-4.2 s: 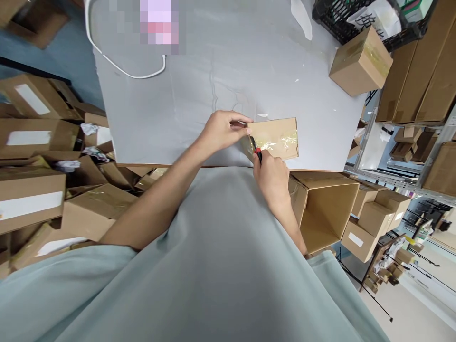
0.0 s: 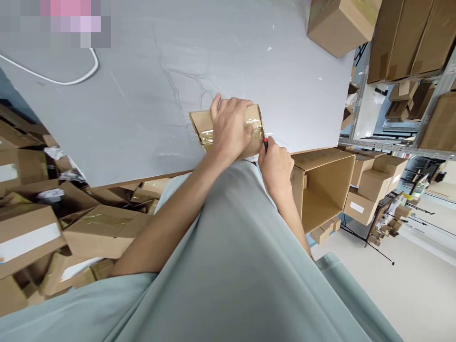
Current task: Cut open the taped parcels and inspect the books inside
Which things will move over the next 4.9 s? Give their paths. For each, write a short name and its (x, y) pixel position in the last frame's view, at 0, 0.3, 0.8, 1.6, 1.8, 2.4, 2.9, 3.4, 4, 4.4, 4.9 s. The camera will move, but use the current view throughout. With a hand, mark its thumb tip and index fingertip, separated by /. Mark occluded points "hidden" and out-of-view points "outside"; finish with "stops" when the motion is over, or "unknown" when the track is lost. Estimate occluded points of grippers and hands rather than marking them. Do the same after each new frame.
small taped cardboard box: (228, 132) (228, 134) (228, 134) (225, 133) (200, 139) (230, 132) (239, 129) stops
red and black utility knife: (266, 143) (267, 149) (270, 155) (273, 162) (274, 147) (271, 141) (265, 127) (233, 134) (231, 133) (226, 132) hidden
left hand: (262, 123)/(258, 105) (263, 125)/(259, 104) (263, 124)/(257, 104) (254, 125)/(255, 106) (219, 116)/(221, 111) (168, 106)/(184, 109) (217, 135)/(207, 113) (220, 147)/(215, 122) stops
right hand: (264, 144)/(266, 144) (267, 152)/(267, 153) (267, 154)/(267, 151) (270, 160)/(267, 162) (270, 138)/(264, 146) (260, 132)/(262, 140) (259, 126)/(260, 129) (231, 137)/(238, 135) (231, 135)/(239, 135) (220, 133)/(232, 135) unknown

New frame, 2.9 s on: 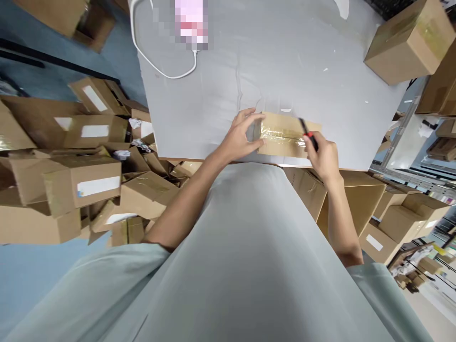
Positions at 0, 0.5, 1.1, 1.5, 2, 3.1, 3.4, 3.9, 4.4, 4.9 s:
small taped cardboard box: (286, 136) (283, 135) (283, 136) (283, 135) (282, 135) (289, 138) (290, 139) (263, 136) (305, 138) (316, 137)
red and black utility knife: (311, 139) (280, 138) (279, 137) (275, 136) hidden (321, 145) (335, 148) (313, 150) (342, 144) (343, 139)
left hand: (268, 137)/(264, 118) (266, 147)/(267, 125) (263, 147)/(268, 125) (263, 147)/(268, 125) (264, 147)/(270, 125) (267, 147)/(268, 126) (269, 147)/(267, 126) (233, 140)/(228, 121) (284, 147)/(284, 131) (294, 118)/(299, 112)
right hand: (306, 137)/(304, 139) (278, 141)/(283, 141) (279, 140)/(283, 140) (271, 136)/(278, 139) unknown

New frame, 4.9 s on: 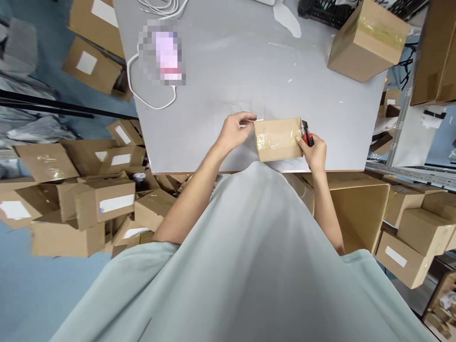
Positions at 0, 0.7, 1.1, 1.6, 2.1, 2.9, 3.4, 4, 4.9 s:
red and black utility knife: (308, 138) (278, 141) (249, 144) (241, 141) (249, 157) (319, 157) (315, 141) (304, 146) hidden
left hand: (252, 125)/(257, 119) (260, 131)/(260, 125) (260, 130)/(260, 126) (259, 129)/(263, 126) (258, 128)/(264, 126) (296, 138)/(299, 120) (294, 137)/(297, 121) (301, 139)/(300, 123) (281, 139)/(270, 114)
right hand: (299, 136)/(301, 143) (283, 146)/(282, 143) (260, 150)/(262, 151) (258, 150)/(261, 152) (261, 164)/(263, 166) (308, 160)/(305, 161) (302, 146)/(298, 148) (302, 149)/(301, 152) unknown

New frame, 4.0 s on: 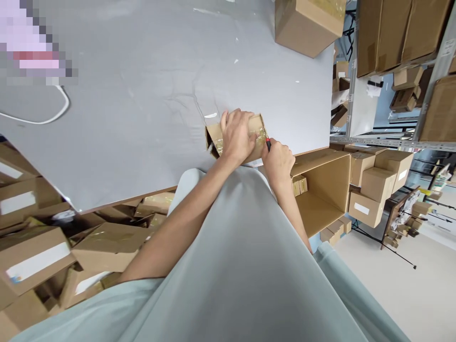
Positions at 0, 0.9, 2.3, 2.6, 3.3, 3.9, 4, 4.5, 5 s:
small taped cardboard box: (237, 139) (242, 139) (219, 145) (228, 133) stops
red and black utility knife: (268, 143) hidden (292, 151) stops
left hand: (264, 132)/(259, 114) (242, 137)/(220, 108) (191, 144)/(181, 141) unknown

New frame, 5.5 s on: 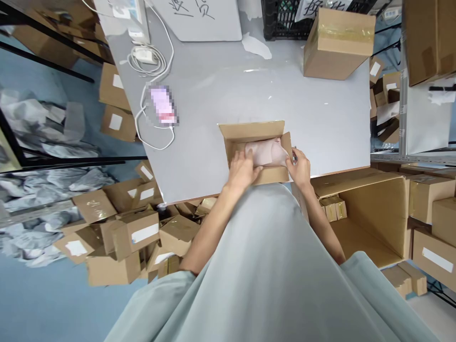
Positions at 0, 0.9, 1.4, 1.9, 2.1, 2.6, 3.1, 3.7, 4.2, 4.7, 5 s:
small taped cardboard box: (258, 152) (261, 157) (259, 160) (238, 167) stops
translucent white wrapping sleeve: (266, 153) (264, 153) (260, 150) (256, 165) (257, 170) (246, 165) (238, 157) (265, 144) (257, 148) (250, 158) (252, 158)
pink illustrated book: hidden hidden (268, 149) (267, 159) (267, 168) (256, 164) (243, 155) (253, 144) (235, 143) (247, 150) (241, 144)
left hand: (258, 165)/(249, 150) (273, 163)/(272, 155) (263, 158)/(262, 149) (259, 170)/(255, 159) (258, 173)/(256, 161) (239, 163)/(241, 156) (240, 152)/(245, 145) (213, 136)/(206, 118) (226, 150)/(231, 145) (237, 162)/(237, 152) (239, 156)/(238, 147)
right hand: (287, 157)/(287, 149) (293, 151)/(296, 161) (292, 153)/(290, 152) (294, 167)/(287, 164) (282, 164)/(280, 165) (274, 173)/(265, 164) (261, 170)/(254, 164) (282, 164)/(284, 167) (308, 159)/(311, 153) (270, 151)/(274, 142) (278, 162)/(277, 162)

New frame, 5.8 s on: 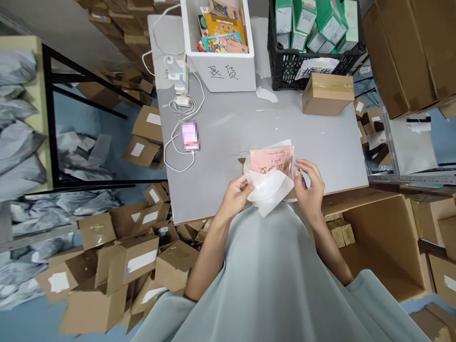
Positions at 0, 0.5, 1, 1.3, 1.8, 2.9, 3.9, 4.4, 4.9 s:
translucent white wrapping sleeve: (269, 187) (267, 183) (271, 177) (272, 177) (273, 169) hidden hidden hidden hidden
pink illustrated book: (272, 169) (282, 178) (347, 163) (327, 166) (294, 168) (263, 189) (236, 191) (259, 182) (280, 187)
left hand: (262, 184)/(261, 178) (261, 176)/(261, 176) (259, 178)/(268, 176) (271, 178)/(273, 173) (250, 160)/(276, 179) (281, 220)/(282, 199) (218, 202)/(226, 194) (242, 193)/(245, 189) (294, 203)/(297, 196)
right hand: (296, 173)/(291, 165) (301, 173)/(304, 175) (368, 170)/(373, 173) (348, 173)/(351, 174) (305, 193)/(306, 196) (262, 182)/(239, 180) (249, 196)/(255, 175) (268, 188)/(274, 169) (293, 176)/(271, 174)

